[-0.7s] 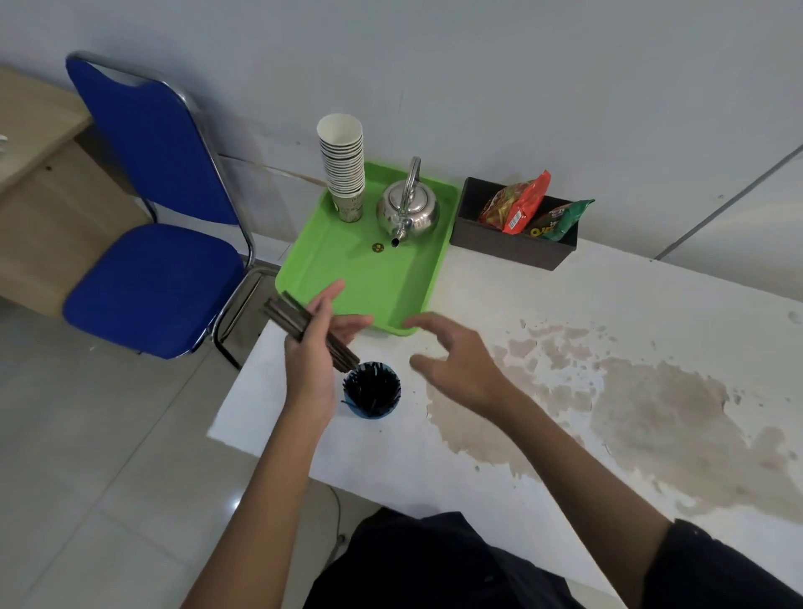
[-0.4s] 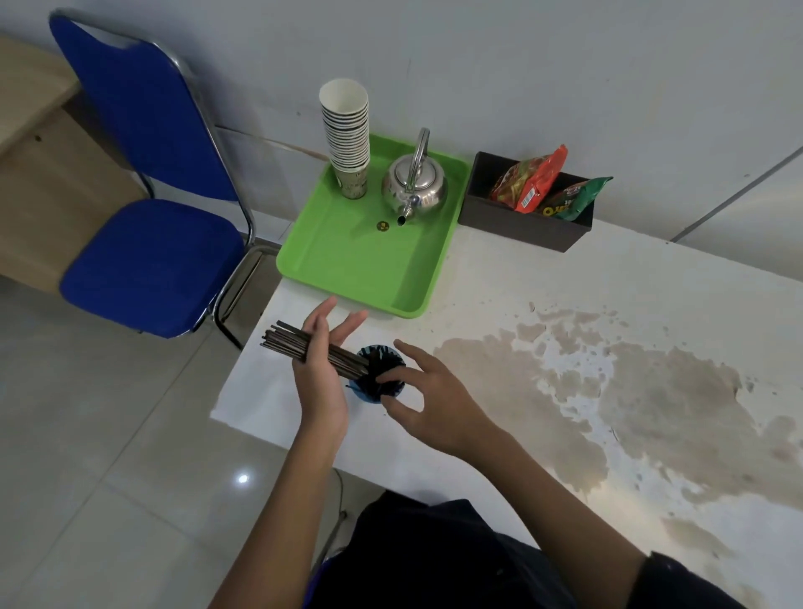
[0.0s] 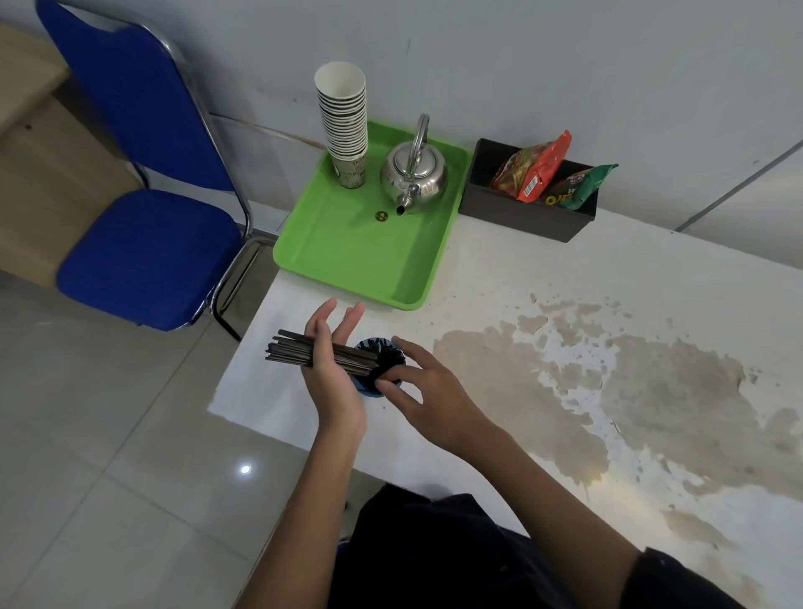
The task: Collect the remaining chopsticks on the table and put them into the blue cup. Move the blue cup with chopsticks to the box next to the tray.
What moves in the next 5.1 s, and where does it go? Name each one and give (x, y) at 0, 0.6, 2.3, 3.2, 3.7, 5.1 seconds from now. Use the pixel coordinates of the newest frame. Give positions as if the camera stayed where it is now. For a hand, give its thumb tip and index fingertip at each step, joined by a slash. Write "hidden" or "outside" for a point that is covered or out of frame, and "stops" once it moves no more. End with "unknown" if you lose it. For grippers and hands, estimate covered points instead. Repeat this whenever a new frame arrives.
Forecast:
bundle of dark chopsticks: (322, 354) (340, 367) hidden hidden hidden hidden
left hand: (322, 322)/(337, 300) (346, 342)/(360, 319) (366, 344)/(348, 324) (335, 333)/(354, 311) (352, 343)/(344, 308) (389, 414)/(348, 343)
right hand: (381, 384)/(377, 385) (388, 383)/(396, 379) (347, 360)/(339, 327) (418, 354)/(404, 335) (393, 371)/(384, 336) (385, 389)/(364, 347)

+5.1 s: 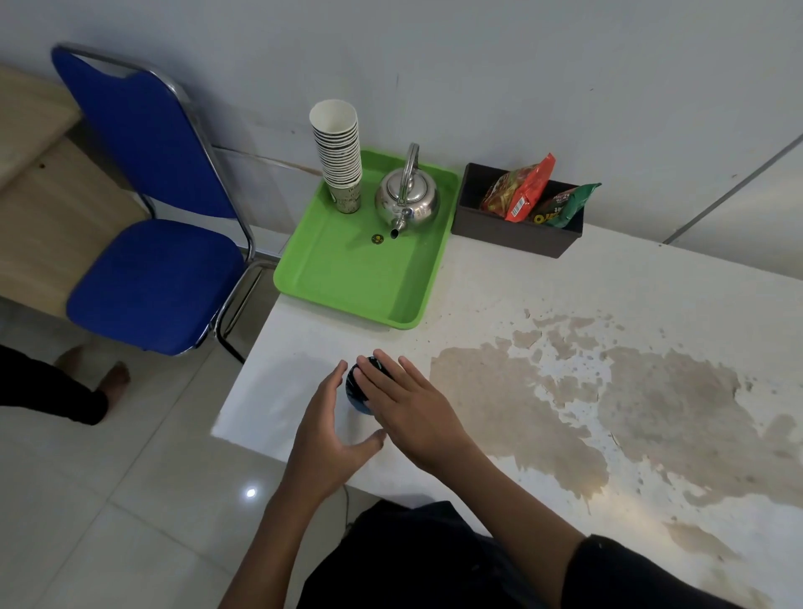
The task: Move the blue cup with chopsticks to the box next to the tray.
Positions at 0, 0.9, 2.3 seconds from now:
blue cup with chopsticks: (361, 389) (502, 339) (630, 215)
left hand: (387, 433)/(346, 364) (502, 368)/(482, 312) (558, 273)/(555, 251)
right hand: (383, 408)/(361, 368) (469, 362)/(504, 318) (598, 238)/(632, 213)

